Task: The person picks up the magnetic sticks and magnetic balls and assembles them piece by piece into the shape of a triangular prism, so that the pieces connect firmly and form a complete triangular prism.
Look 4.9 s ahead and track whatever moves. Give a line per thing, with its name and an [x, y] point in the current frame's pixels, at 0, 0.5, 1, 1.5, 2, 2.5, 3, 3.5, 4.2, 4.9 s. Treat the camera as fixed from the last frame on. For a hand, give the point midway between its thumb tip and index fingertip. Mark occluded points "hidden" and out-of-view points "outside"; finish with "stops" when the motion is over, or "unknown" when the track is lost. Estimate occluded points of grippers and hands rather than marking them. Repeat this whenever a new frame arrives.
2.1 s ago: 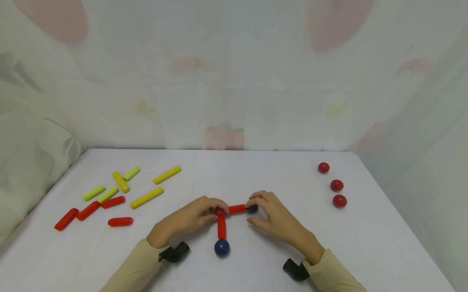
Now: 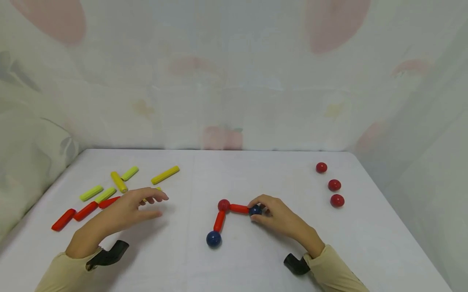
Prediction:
magnetic stick and ball assembly: [228, 213] [228, 213] [228, 212] [229, 212] [229, 212] [229, 210] [229, 210] [230, 210] [234, 208] [239, 209]
red magnetic stick: hidden hidden [120, 220] [125, 219] [142, 213] [156, 206] [173, 202] [194, 202] [218, 209] [232, 220]
left hand: [159, 208] [142, 218] [128, 223] [127, 222] [145, 218] [158, 208] [173, 205] [195, 204] [219, 211] [231, 225]

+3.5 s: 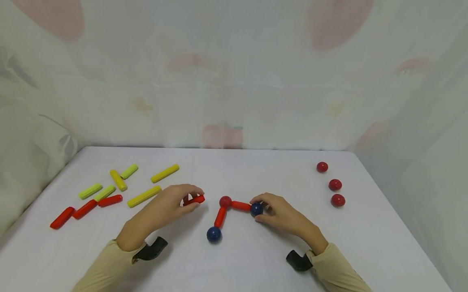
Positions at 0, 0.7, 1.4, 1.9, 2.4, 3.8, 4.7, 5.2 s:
magnetic stick and ball assembly: [230, 209] [234, 207] [239, 208] [233, 207] [233, 207] [233, 209] stops
red magnetic stick: [194, 200] [218, 208] [232, 220] [235, 224] [234, 224] [238, 221] [235, 223] [233, 222]
left hand: [195, 203] [219, 210] [231, 224] [234, 228] [234, 228] [214, 232] [216, 231] [215, 228]
right hand: [248, 213] [248, 214] [245, 218] [243, 221] [242, 222] [246, 220] [243, 224] [242, 223]

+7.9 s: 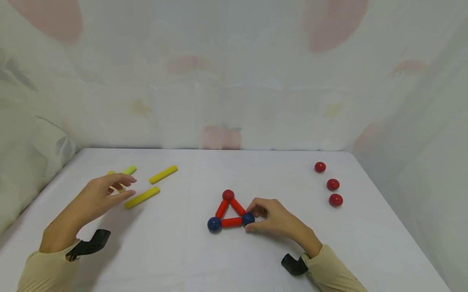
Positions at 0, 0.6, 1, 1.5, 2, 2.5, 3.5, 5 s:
red magnetic stick: [108, 201] [108, 201] [109, 202] [115, 201] [131, 197] [147, 197] [187, 208] [212, 213]
left hand: [128, 189] [117, 202] [111, 205] [114, 204] [131, 201] [146, 201] [185, 211] [210, 218]

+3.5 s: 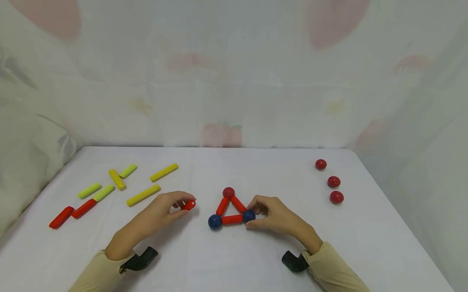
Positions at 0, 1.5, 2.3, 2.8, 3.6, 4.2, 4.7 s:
red magnetic stick: [188, 205] [213, 211] stops
left hand: [185, 209] [210, 215] [193, 203] [172, 189] [131, 176] [118, 181] [101, 190]

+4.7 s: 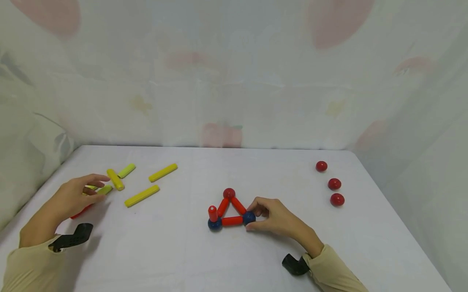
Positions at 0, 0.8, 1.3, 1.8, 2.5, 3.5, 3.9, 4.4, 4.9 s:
lime green magnetic stick: [104, 191] [106, 195] [112, 196] [118, 192] [140, 186] [179, 192] [187, 192] [199, 187] [218, 185]
left hand: [99, 190] [97, 197] [101, 199] [111, 196] [136, 190] [174, 197] [182, 196] [196, 192] [216, 188]

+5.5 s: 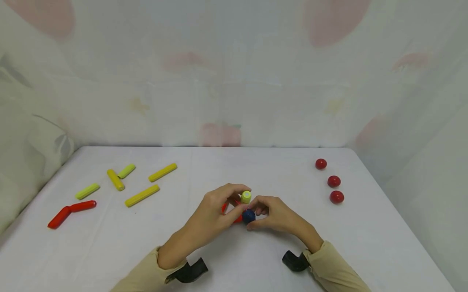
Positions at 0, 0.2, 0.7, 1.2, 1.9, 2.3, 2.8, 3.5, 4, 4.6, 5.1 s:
lime green magnetic stick: [246, 197] [250, 200] [251, 206] [249, 207] [249, 208] [249, 208] [253, 204] stops
left hand: [243, 200] [248, 204] [248, 208] [246, 209] [245, 203] [235, 199] [219, 206] [218, 220] stops
right hand: [242, 221] [243, 221] [244, 221] [244, 222] [244, 222] [244, 221] [247, 218] [248, 216] [267, 198] [295, 192] [310, 192]

